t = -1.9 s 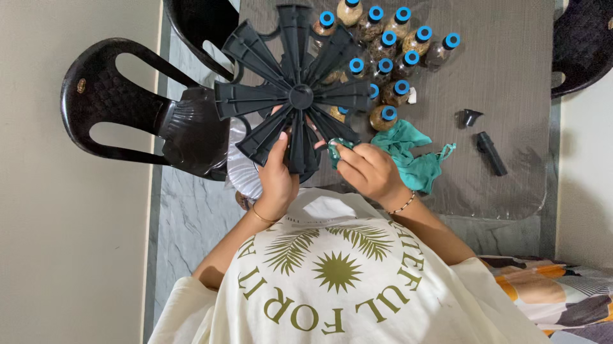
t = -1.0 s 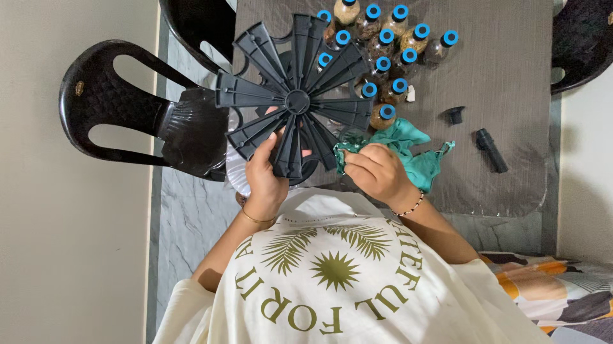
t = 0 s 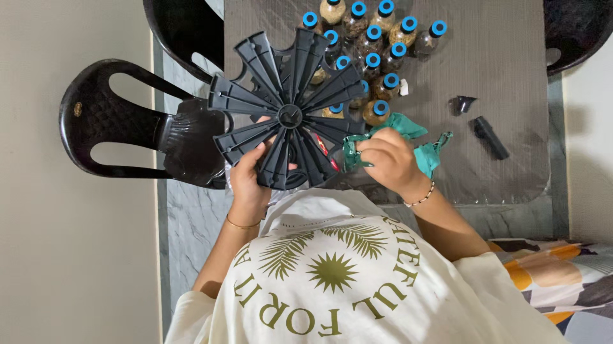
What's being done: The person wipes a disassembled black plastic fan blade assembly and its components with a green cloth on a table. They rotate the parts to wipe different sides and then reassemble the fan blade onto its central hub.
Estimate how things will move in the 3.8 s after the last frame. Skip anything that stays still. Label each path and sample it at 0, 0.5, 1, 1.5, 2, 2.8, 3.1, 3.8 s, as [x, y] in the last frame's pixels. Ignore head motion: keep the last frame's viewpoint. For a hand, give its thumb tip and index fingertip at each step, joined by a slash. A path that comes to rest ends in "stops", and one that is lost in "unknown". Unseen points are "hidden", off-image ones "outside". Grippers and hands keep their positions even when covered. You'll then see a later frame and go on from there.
large black plastic spoked wheel: [289, 116] [297, 119] [287, 101] [272, 99] [290, 106] [307, 98] [296, 102] [296, 104]
dark green patterned cloth: [354, 151] [362, 140] [351, 147] [322, 179] [338, 160] [332, 166] [325, 169] [343, 162]
left hand: [260, 146]/[268, 122] [261, 148]/[275, 130] [299, 187]/[284, 125] [273, 147]/[277, 126] [274, 153]/[272, 122] [309, 164]/[283, 119] [308, 152]/[272, 116] [292, 150]/[297, 131]
right hand: [363, 161]/[365, 155] [372, 150]/[368, 150] [343, 156]/[347, 159] [333, 176]/[340, 171] [339, 169]/[338, 172] [333, 178]/[331, 179] [325, 175]/[326, 177] [346, 171]/[345, 168]

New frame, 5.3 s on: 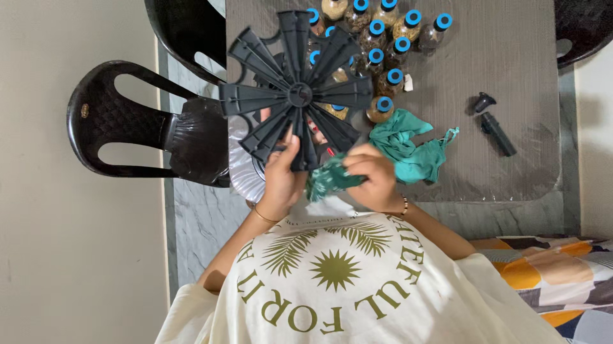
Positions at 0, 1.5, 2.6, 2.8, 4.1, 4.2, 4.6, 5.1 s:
large black plastic spoked wheel: [299, 95] [285, 87] [310, 85] [304, 82] [310, 97] [310, 103] [322, 101] [290, 91]
dark green patterned cloth: [332, 178] [339, 168] [342, 153] [337, 154] [324, 148] [325, 154] [332, 143] [342, 130]
left hand: [294, 140]/[281, 113] [293, 141]/[257, 109] [288, 143]/[291, 123] [319, 151]/[279, 110] [297, 140]/[275, 107] [295, 141]/[274, 111] [308, 142]/[299, 119] [280, 134]/[256, 105]
right hand: [341, 174]/[351, 170] [342, 168]/[352, 161] [346, 160]/[341, 157] [337, 167]/[333, 165] [323, 170]/[322, 151] [322, 170]/[328, 154] [329, 144]/[334, 131] [346, 139]/[349, 127]

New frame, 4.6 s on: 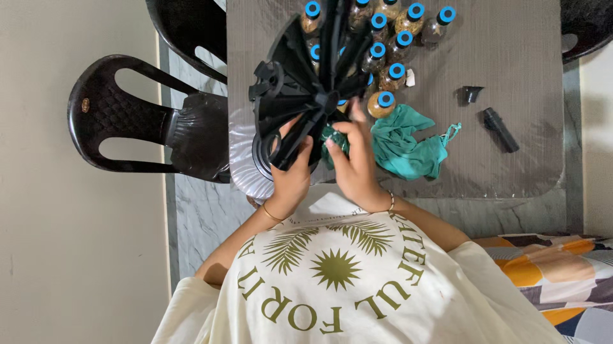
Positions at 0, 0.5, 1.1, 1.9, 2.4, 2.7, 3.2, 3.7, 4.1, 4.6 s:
large black plastic spoked wheel: [324, 99] [292, 89] [325, 103] [317, 106] [330, 117] [331, 116] [336, 120] [338, 122] [344, 125] [345, 131]
dark green patterned cloth: [333, 141] [344, 128] [344, 137] [380, 106] [371, 100] [371, 107] [375, 114] [390, 110] [403, 82] [393, 99]
left hand: [310, 141]/[301, 117] [281, 132]/[258, 103] [307, 139]/[298, 117] [300, 141]/[286, 118] [307, 149]/[304, 133] [308, 148]/[306, 132] [314, 147]/[312, 132] [313, 150]/[309, 130] [316, 155]/[318, 140] [317, 157]/[318, 140]
right hand: [331, 142]/[336, 129] [348, 137]/[351, 125] [343, 130]/[344, 120] [382, 113]/[387, 101] [357, 124]/[354, 110] [370, 110]/[367, 99] [372, 112]/[384, 116] [386, 115]/[402, 118] [385, 114]/[386, 113] [399, 105]/[407, 90]

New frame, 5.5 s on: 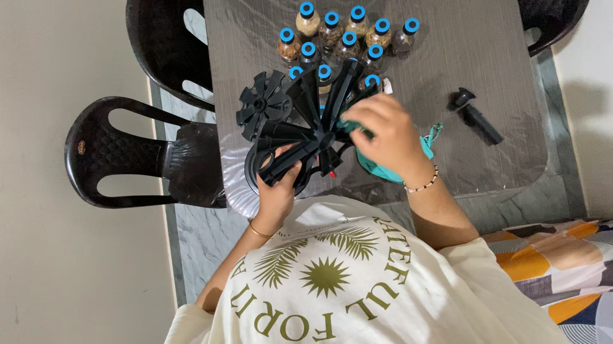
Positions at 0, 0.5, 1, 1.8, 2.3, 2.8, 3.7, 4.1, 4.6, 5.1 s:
large black plastic spoked wheel: [323, 139] [337, 142] [338, 145] [333, 141] [325, 130] [321, 126] [330, 131] [332, 129] [324, 124] [323, 123]
dark green patterned cloth: [352, 125] [368, 96] [375, 99] [363, 104] [338, 140] [332, 133] [343, 135] [346, 139] [320, 153] [321, 152]
left hand: [301, 164]/[300, 147] [311, 166]/[313, 150] [312, 170]/[315, 153] [307, 166]/[308, 148] [306, 162]/[304, 144] [305, 165]/[300, 149] [313, 169]/[311, 151] [314, 161]/[313, 145] [305, 169]/[304, 145] [304, 168]/[302, 146]
right hand: [355, 129]/[348, 119] [354, 113]/[349, 105] [359, 115]/[362, 116] [353, 116]/[346, 108] [328, 137]/[341, 128] [328, 138]/[326, 124] [334, 132]/[339, 126] [342, 145]/[339, 133] [323, 155]/[319, 142] [323, 149]/[321, 138]

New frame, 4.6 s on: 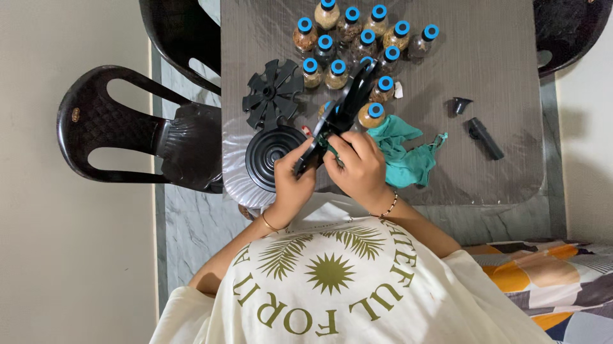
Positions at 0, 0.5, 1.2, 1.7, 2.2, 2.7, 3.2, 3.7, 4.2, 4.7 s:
large black plastic spoked wheel: [335, 118] [335, 117] [325, 110] [333, 112] [325, 117] [327, 101] [311, 119] [324, 124] [345, 141] [339, 134]
dark green patterned cloth: [330, 147] [332, 146] [323, 146] [329, 147] [357, 141] [341, 171] [385, 129] [346, 65] [328, 70] [334, 107]
left hand: [311, 162]/[314, 138] [311, 161]/[311, 139] [298, 143]/[299, 116] [302, 149]/[306, 123] [283, 145]/[296, 125] [303, 156]/[296, 121] [254, 122]/[261, 106] [265, 132]/[286, 116] [293, 145]/[311, 131] [279, 136]/[297, 122]
right hand: [333, 149]/[331, 136] [334, 143]/[334, 132] [321, 154]/[320, 138] [326, 149]/[332, 140] [363, 126]/[375, 135] [338, 148]/[345, 120] [363, 131]/[384, 122] [326, 123]/[333, 85] [341, 106]/[328, 86] [356, 125]/[357, 115]

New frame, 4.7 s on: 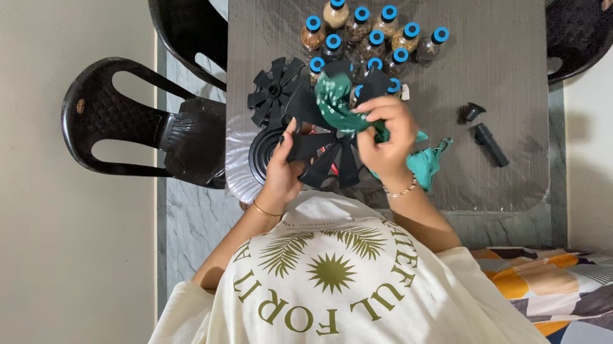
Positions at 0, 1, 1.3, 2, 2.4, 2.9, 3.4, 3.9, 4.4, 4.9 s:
large black plastic spoked wheel: [345, 132] [350, 128] [330, 118] [326, 118] [345, 142] [356, 145] [347, 141] [345, 138] [332, 127] [335, 126]
dark green patterned cloth: [342, 104] [327, 125] [338, 130] [340, 131] [370, 95] [381, 85] [401, 81] [391, 94] [380, 108] [381, 113]
left hand: [285, 132]/[303, 118] [304, 142]/[316, 121] [270, 138]/[291, 116] [268, 139]/[287, 121] [293, 152]/[306, 136] [297, 152]/[314, 136] [286, 148]/[301, 132] [276, 149]/[298, 130] [257, 144]/[284, 125] [258, 146]/[280, 128]
right hand: [363, 123]/[365, 113] [330, 130]/[325, 124] [335, 140]/[333, 133] [330, 140]/[326, 134] [357, 107]/[359, 97] [365, 94]/[369, 88] [390, 92]/[395, 80] [383, 101]/[384, 94] [378, 113]/[378, 110] [376, 116]/[377, 114]

